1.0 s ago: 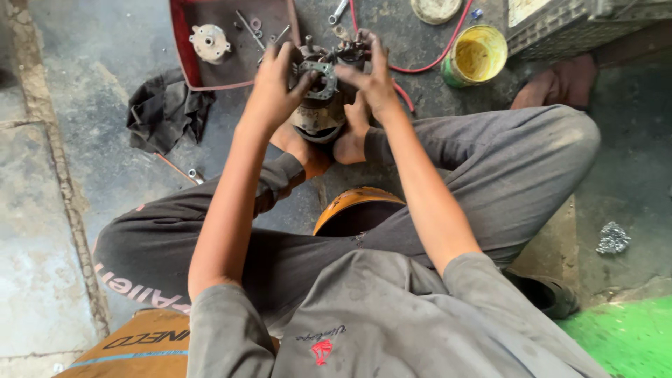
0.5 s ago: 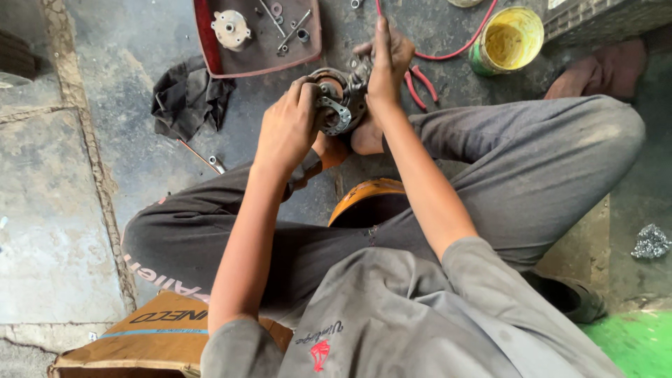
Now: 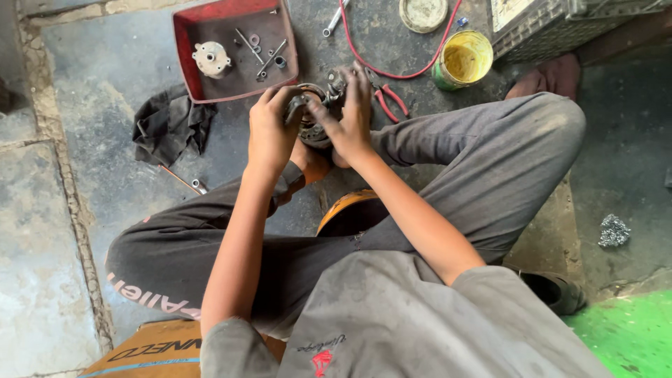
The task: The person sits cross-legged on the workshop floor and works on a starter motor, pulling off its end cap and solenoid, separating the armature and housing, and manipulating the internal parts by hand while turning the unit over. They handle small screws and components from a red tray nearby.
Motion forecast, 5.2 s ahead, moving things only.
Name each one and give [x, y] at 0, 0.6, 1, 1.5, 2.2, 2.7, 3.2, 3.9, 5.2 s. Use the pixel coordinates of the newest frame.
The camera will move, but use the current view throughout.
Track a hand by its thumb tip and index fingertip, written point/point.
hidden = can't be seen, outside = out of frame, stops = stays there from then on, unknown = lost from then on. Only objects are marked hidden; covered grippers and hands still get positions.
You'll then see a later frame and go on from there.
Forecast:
starter motor body with solenoid: [318, 113] [318, 112] [316, 111] [319, 111] [321, 115] [317, 120] [321, 113] [316, 111] [328, 97]
round metal brush holder plate: [300, 108] [312, 116] [309, 118] [308, 101] [306, 107] [313, 102] [314, 98] [305, 98] [313, 82]
left hand: [301, 110]/[300, 89] [301, 132]/[313, 99] [297, 133]/[306, 105] [299, 114]/[305, 83] [298, 97]/[302, 80] [305, 91]/[306, 81] [305, 116]/[307, 79] [299, 106]/[309, 85] [316, 94]/[316, 68]
right hand: [313, 104]/[344, 64] [309, 134]/[334, 69] [304, 136]/[339, 65] [304, 113]/[358, 63] [308, 107]/[359, 65] [318, 100]/[361, 66] [311, 99]/[359, 63] [312, 107]/[337, 74] [324, 94]/[360, 40]

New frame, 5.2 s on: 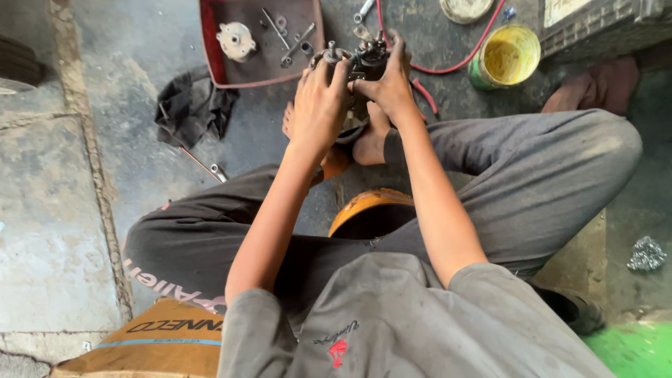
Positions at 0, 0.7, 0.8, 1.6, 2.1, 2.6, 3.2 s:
starter motor body with solenoid: [355, 89] [344, 108] [343, 107] [348, 105] [348, 97] [350, 113] [344, 115]
round metal brush holder plate: [341, 76] [331, 117] [330, 116] [347, 80] [342, 98] [340, 112] [342, 98]
left hand: [343, 89]/[345, 62] [330, 127]/[332, 96] [327, 124]/[331, 96] [331, 80]/[336, 57] [339, 102]/[340, 78] [329, 121]/[330, 93] [332, 98]/[323, 85]
right hand: [351, 86]/[394, 30] [337, 121]/[389, 57] [335, 119]/[390, 58] [342, 126]/[349, 85] [349, 126]/[353, 96] [339, 147]/[342, 114] [333, 131]/[336, 105]

